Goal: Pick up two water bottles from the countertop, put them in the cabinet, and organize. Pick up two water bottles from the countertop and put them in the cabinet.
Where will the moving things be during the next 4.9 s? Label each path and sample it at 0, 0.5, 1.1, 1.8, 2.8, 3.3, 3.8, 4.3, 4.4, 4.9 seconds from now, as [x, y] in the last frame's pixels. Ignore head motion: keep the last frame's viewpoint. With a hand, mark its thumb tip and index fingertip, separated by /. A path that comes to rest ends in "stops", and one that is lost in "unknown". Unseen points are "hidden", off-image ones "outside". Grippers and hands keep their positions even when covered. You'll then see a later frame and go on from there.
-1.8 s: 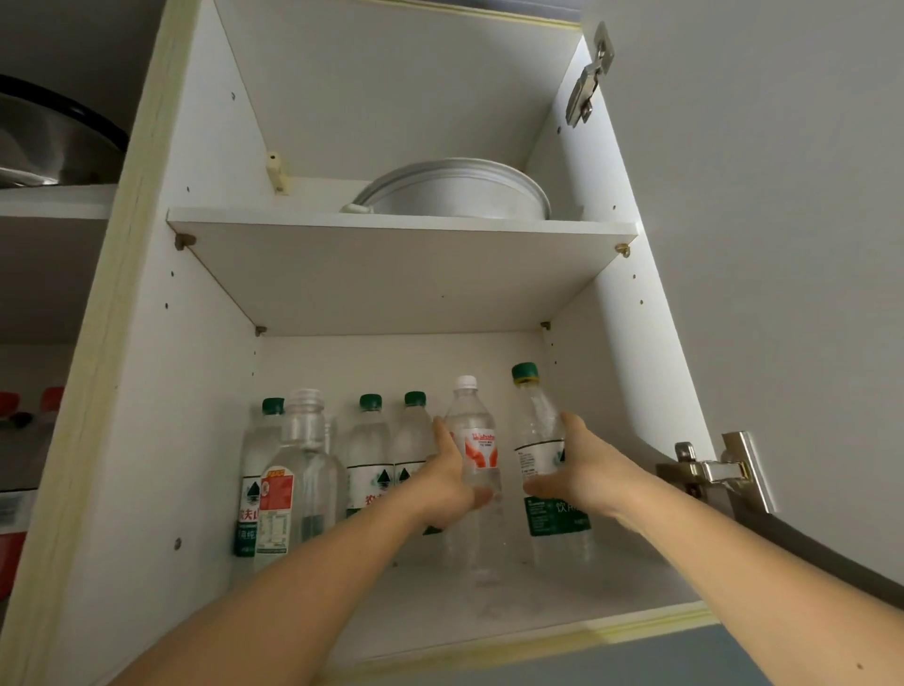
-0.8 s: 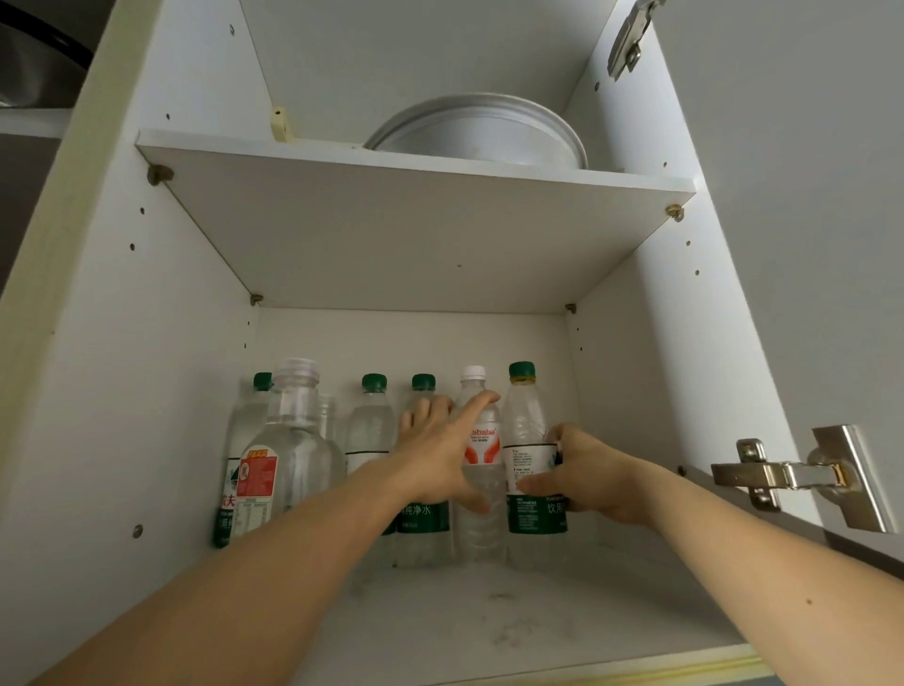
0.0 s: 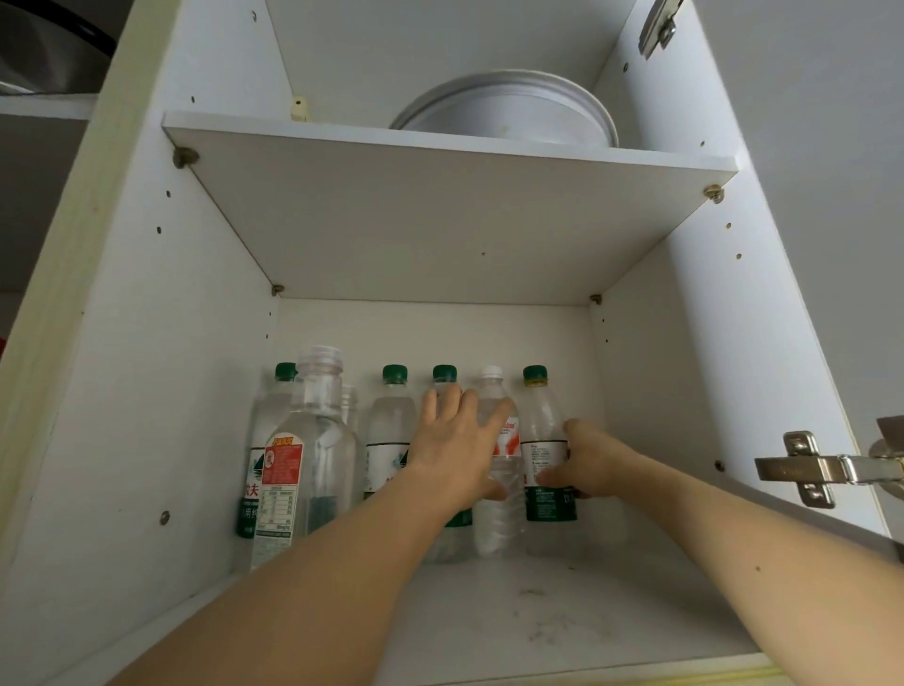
wide clear bottle with red and yellow label: [307, 461] [307, 461] [306, 469] [549, 467] [587, 466] [585, 471] [584, 458] stops
left hand: [513, 484]/[505, 388] [486, 384]/[484, 348] [234, 490]/[258, 459] [303, 520]/[304, 476] [287, 522]/[279, 507] [280, 508]/[267, 502] [246, 514]/[272, 488] unknown
right hand: [538, 481]/[552, 450] [527, 434]/[538, 399] [261, 513]/[339, 419] [520, 510]/[565, 426] [601, 556]/[548, 408] [587, 543]/[572, 402] [508, 550]/[521, 496] unknown

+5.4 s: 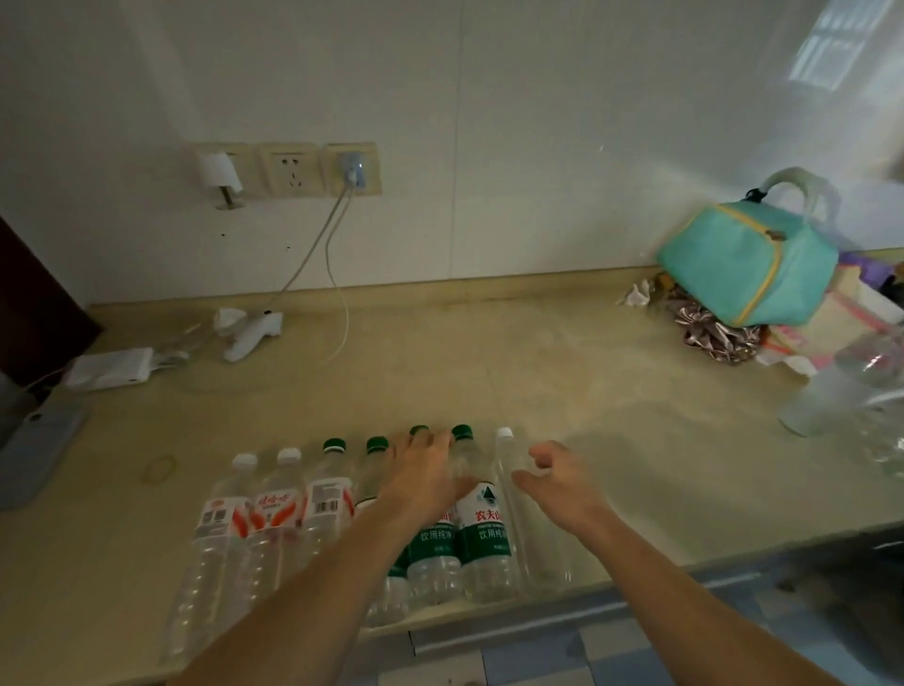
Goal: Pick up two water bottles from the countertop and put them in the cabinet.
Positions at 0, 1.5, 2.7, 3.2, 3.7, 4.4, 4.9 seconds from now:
green-capped bottle with green and white label: [480, 516] [512, 424] hidden hidden outside outside hidden
unlabelled clear bottle with white cap: [530, 512] [574, 433] outside hidden outside outside outside
left hand: [476, 472]/[450, 434] [523, 445]/[495, 373] outside unknown
right hand: [516, 472]/[528, 450] [552, 444]/[577, 408] outside unknown

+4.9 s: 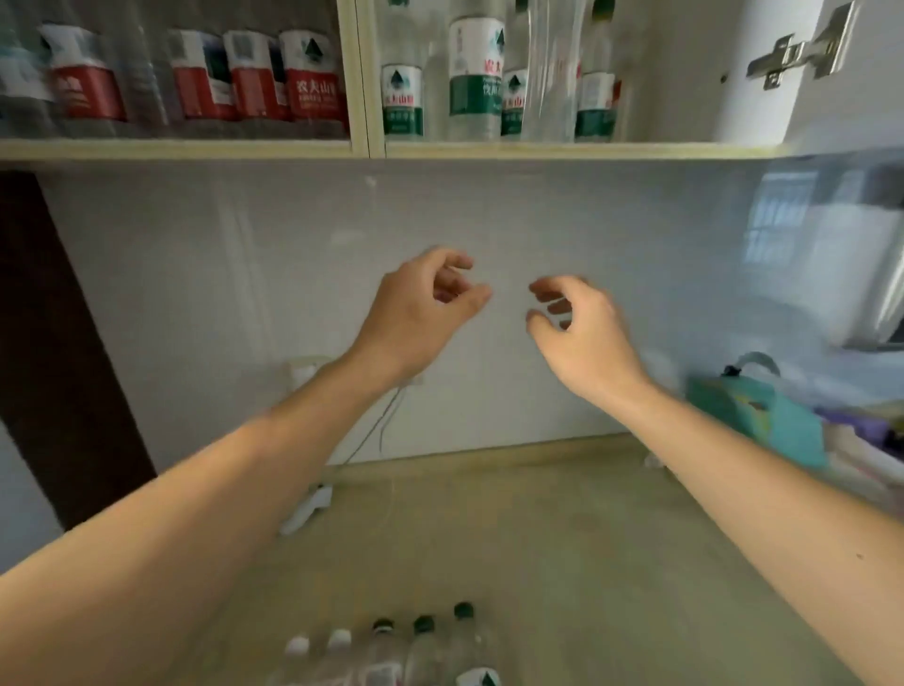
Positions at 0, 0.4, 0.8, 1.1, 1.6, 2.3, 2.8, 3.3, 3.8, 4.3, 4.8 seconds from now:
green-capped bottle with green and white label: [422, 653] [422, 653] [422, 653] outside [451, 634] [467, 593] [463, 585] [465, 379] outside outside [488, 22]
green-capped bottle with green and white label: [472, 651] [472, 651] [472, 651] [477, 681] [507, 620] [525, 584] [526, 580] [574, 400] outside outside [588, 21]
left hand: [485, 286]/[476, 270] [439, 534]/[440, 545] [434, 665]/[413, 623] [448, 651]/[431, 669] [472, 615]/[427, 551] [486, 621]/[457, 570] [485, 639]/[459, 595] [499, 413]/[452, 355] [554, 34]/outside [517, 6]/outside [520, 30]/[481, 34]
right hand: [530, 313]/[527, 293] [477, 573]/[475, 570] [467, 649]/[482, 620] [451, 657]/[474, 628] [495, 611]/[503, 579] [507, 615]/[521, 563] [507, 640]/[517, 593] [539, 435]/[560, 408] [627, 58]/outside [564, 5]/outside [554, 33]/[593, 24]

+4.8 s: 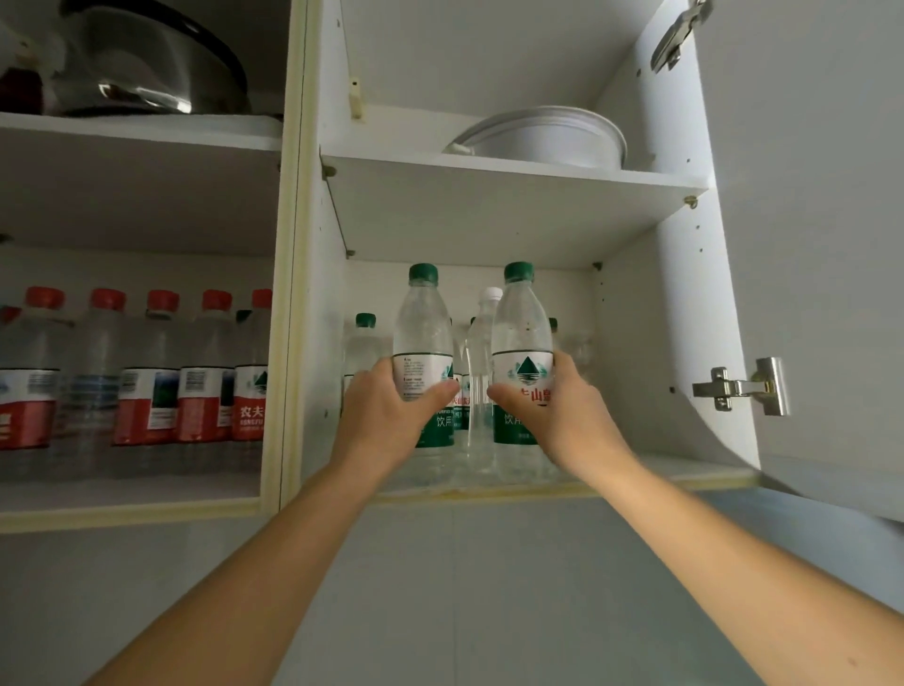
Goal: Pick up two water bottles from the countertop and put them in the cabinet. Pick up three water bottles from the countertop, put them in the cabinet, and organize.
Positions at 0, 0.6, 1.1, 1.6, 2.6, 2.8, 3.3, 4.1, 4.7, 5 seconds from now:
left hand: [456, 378]/[422, 374] [467, 382]/[433, 384] [424, 406]/[411, 383] outside outside outside outside outside outside outside
right hand: [489, 382]/[530, 364] [483, 389]/[515, 382] [516, 416]/[536, 377] outside outside outside outside outside unknown

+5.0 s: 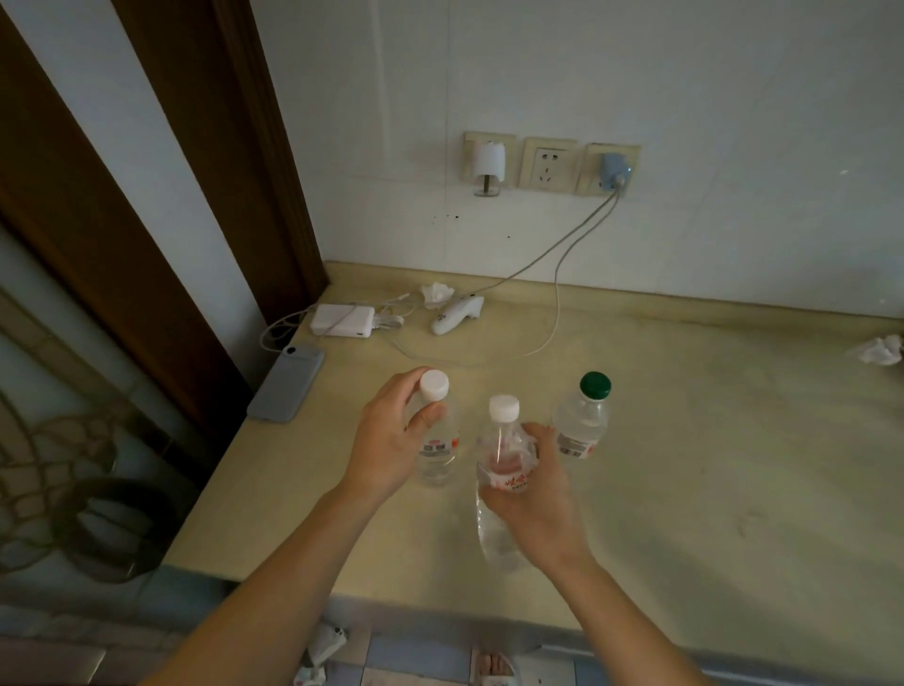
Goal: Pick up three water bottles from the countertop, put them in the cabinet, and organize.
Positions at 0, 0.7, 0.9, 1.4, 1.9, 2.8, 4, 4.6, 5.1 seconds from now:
white-capped bottle with red and white label: [434, 429] [439, 440] [442, 437] [438, 434] [450, 498] [473, 449] outside hidden hidden
white-capped bottle with red and white label: [504, 481] [509, 468] [508, 468] [508, 468] [508, 468] [498, 398] outside hidden hidden
green-capped bottle with red and white label: [581, 421] [581, 421] [581, 421] [578, 428] [592, 470] [537, 438] outside hidden hidden
left hand: [440, 403]/[436, 372] [449, 406]/[445, 378] [468, 436]/[442, 390] [463, 462]/[445, 422] [475, 533]/[464, 483] [502, 447]/[491, 416] outside/[887, 14] unknown
right hand: [482, 492]/[512, 431] [481, 490]/[522, 432] [518, 506]/[570, 461] [552, 462]/[597, 401] [570, 494]/[573, 458] [517, 428]/[512, 407] outside unknown

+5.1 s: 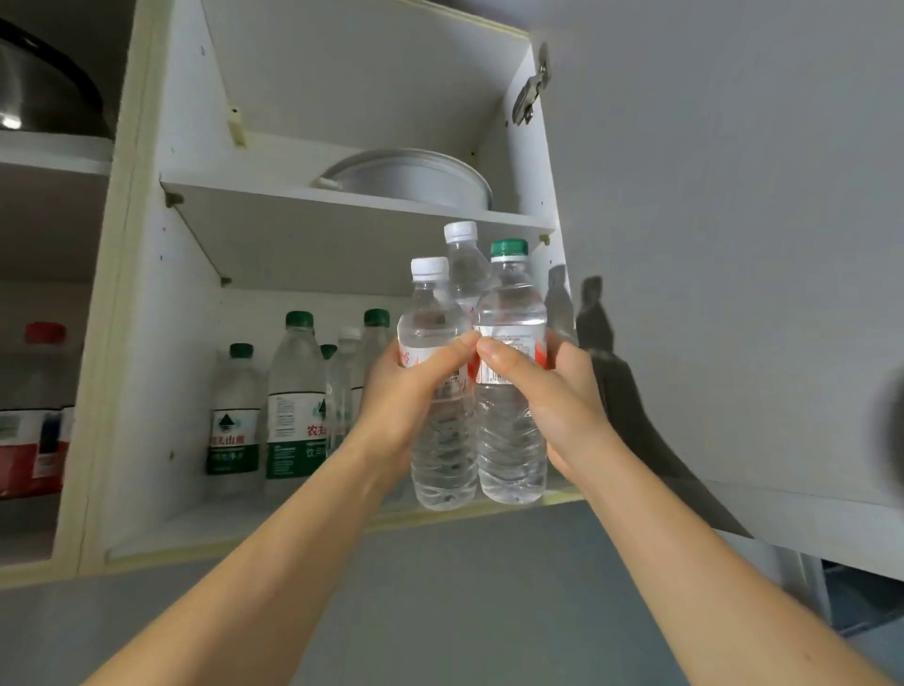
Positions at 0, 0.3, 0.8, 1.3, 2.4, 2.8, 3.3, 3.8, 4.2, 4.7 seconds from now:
green-capped bottle with green and white label: hidden hidden hidden hidden [283, 404] [283, 404] [283, 404] [295, 416] [251, 417] [227, 412]
green-capped bottle with green and white label: [297, 410] [297, 410] [297, 410] [297, 410] [305, 411] [350, 410] [357, 409] [352, 410] [334, 405] [315, 411]
white-capped bottle with red and white label: [438, 385] [436, 395] [454, 390] [460, 393] [440, 392] stops
white-capped bottle with red and white label: [466, 318] [469, 356] [472, 383] [466, 354] [466, 354] hidden hidden hidden hidden hidden
green-capped bottle with red and white label: [511, 372] [501, 396] [509, 392] stops
left hand: [481, 337]/[471, 325] [467, 332]/[445, 344] [452, 353]/[444, 370] [479, 390]/[426, 364] [336, 442]/[305, 404] [374, 436]/[349, 399] [366, 412]/[352, 400] [337, 429]/[315, 395] [290, 431]/[246, 391] [260, 438]/[216, 347]
right hand: [482, 344]/[487, 330] [477, 365]/[485, 357] [489, 374]/[511, 353] [500, 415]/[533, 367] [345, 458]/[352, 380] [378, 464]/[382, 391] [391, 461]/[393, 399] [302, 416]/[342, 325] [300, 407]/[309, 333] [296, 408]/[335, 321]

